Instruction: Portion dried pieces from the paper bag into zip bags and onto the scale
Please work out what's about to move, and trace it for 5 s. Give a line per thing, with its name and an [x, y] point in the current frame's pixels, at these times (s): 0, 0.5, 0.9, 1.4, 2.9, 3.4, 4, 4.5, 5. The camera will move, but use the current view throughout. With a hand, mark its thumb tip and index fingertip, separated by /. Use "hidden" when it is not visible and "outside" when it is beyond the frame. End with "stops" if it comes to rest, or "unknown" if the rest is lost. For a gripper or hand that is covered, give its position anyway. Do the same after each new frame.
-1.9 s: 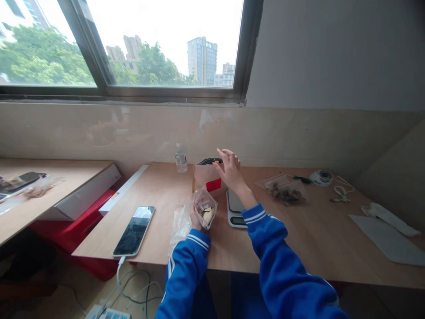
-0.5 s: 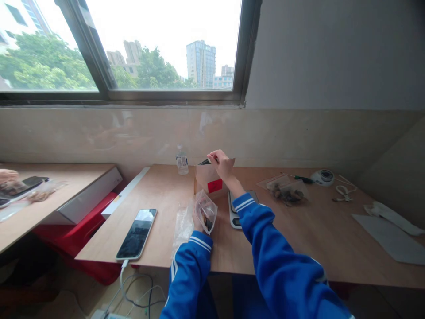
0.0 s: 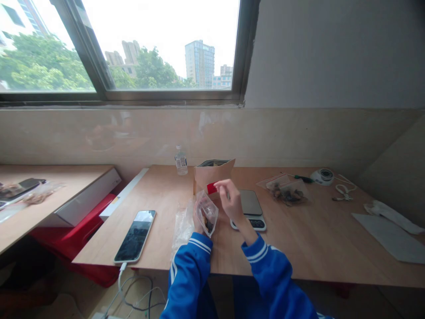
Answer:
clear zip bag: [207, 214] [213, 211] [213, 212] [212, 211] [210, 211] [213, 212] [219, 218] [256, 224] [258, 236]
left hand: [200, 200]/[206, 199] [204, 202]/[213, 205] [203, 200]/[210, 203] unknown
right hand: [221, 187]/[214, 184] [210, 227]/[204, 220] [213, 231]/[209, 223] [219, 224]/[217, 216] [212, 225]/[210, 224] [219, 153]/[219, 157] [217, 211]/[222, 205] [271, 217]/[261, 215] [271, 225]/[259, 224]

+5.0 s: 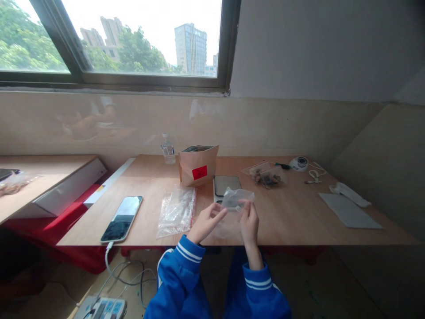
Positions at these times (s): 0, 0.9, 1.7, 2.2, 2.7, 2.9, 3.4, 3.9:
clear zip bag: [232, 211] [178, 207] [180, 211] stops
clear zip bag: [270, 177] [268, 177] [229, 216] [210, 198] [207, 198] [208, 199] [209, 200] [235, 211]
left hand: [227, 211]/[224, 214] [197, 203]/[191, 191] [223, 204]/[222, 199] [212, 199]/[213, 208] [220, 204]/[219, 212] [219, 204]/[219, 212] [221, 209]/[222, 218] [220, 211]/[218, 224]
right hand: [246, 202]/[237, 203] [265, 186]/[266, 179] [242, 200]/[241, 198] [216, 207]/[214, 206] [222, 208]/[215, 202] [219, 209]/[215, 204] [225, 208]/[223, 209] [250, 201]/[245, 202]

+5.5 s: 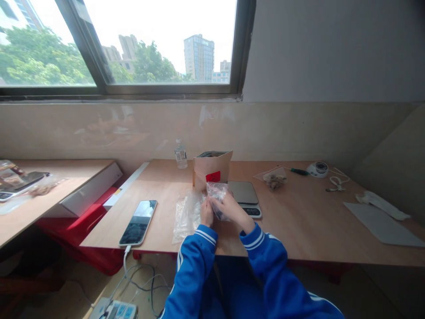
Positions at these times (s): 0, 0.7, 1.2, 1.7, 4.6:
clear zip bag: [218, 198] [214, 197] [213, 198] [208, 199] [212, 200]
left hand: [210, 195]/[215, 196] [202, 193]/[210, 193] [201, 193]/[209, 194] unknown

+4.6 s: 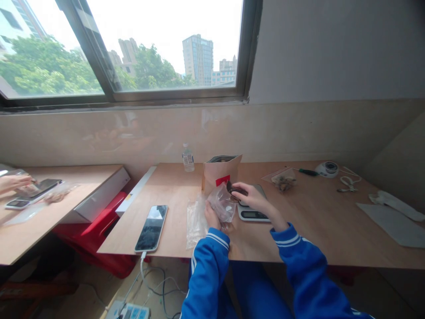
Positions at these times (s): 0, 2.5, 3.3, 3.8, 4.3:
clear zip bag: [222, 204] [234, 212] [257, 217] [249, 224] [256, 233]
left hand: [207, 200]/[217, 199] [225, 198]/[226, 191] [238, 224]/[238, 214] [233, 227]/[230, 217] [242, 230]/[239, 225]
right hand: [231, 191]/[228, 188] [238, 206]/[237, 202] [278, 208]/[272, 206] [253, 224]/[249, 217] [248, 226]/[244, 220]

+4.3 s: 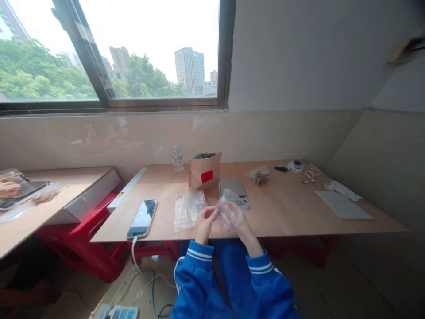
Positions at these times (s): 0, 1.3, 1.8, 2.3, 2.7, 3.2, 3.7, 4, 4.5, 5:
clear zip bag: [229, 210] [196, 201] [213, 200] [203, 201] [195, 201] stops
clear zip bag: [259, 176] [259, 176] [259, 176] [259, 176] [261, 175] [265, 181] [242, 204] [219, 191] [218, 191] [222, 195]
left hand: [220, 210]/[218, 209] [188, 206]/[183, 207] [199, 209]/[199, 204] unknown
right hand: [224, 207]/[223, 204] [209, 157]/[203, 153] [223, 190]/[220, 196] [243, 189]/[239, 191] [256, 185]/[256, 176] [267, 182]/[266, 181] [254, 187]/[253, 189] [230, 193]/[228, 195] [226, 197]/[223, 200] [235, 194]/[235, 199]

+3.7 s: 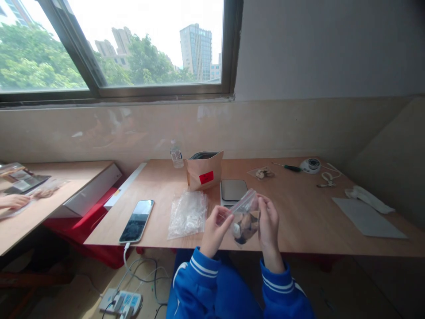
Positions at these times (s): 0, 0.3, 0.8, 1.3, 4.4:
clear zip bag: [244, 219] [216, 201] [215, 202] [220, 206] [195, 203]
left hand: [232, 215]/[230, 214] [229, 211]/[226, 211] [223, 210]/[225, 215] [217, 209]/[218, 219] [187, 197]/[193, 195]
right hand: [260, 198]/[257, 198] [230, 205]/[228, 205] [225, 209]/[221, 212] [236, 205]/[236, 210] [215, 150]/[223, 147]

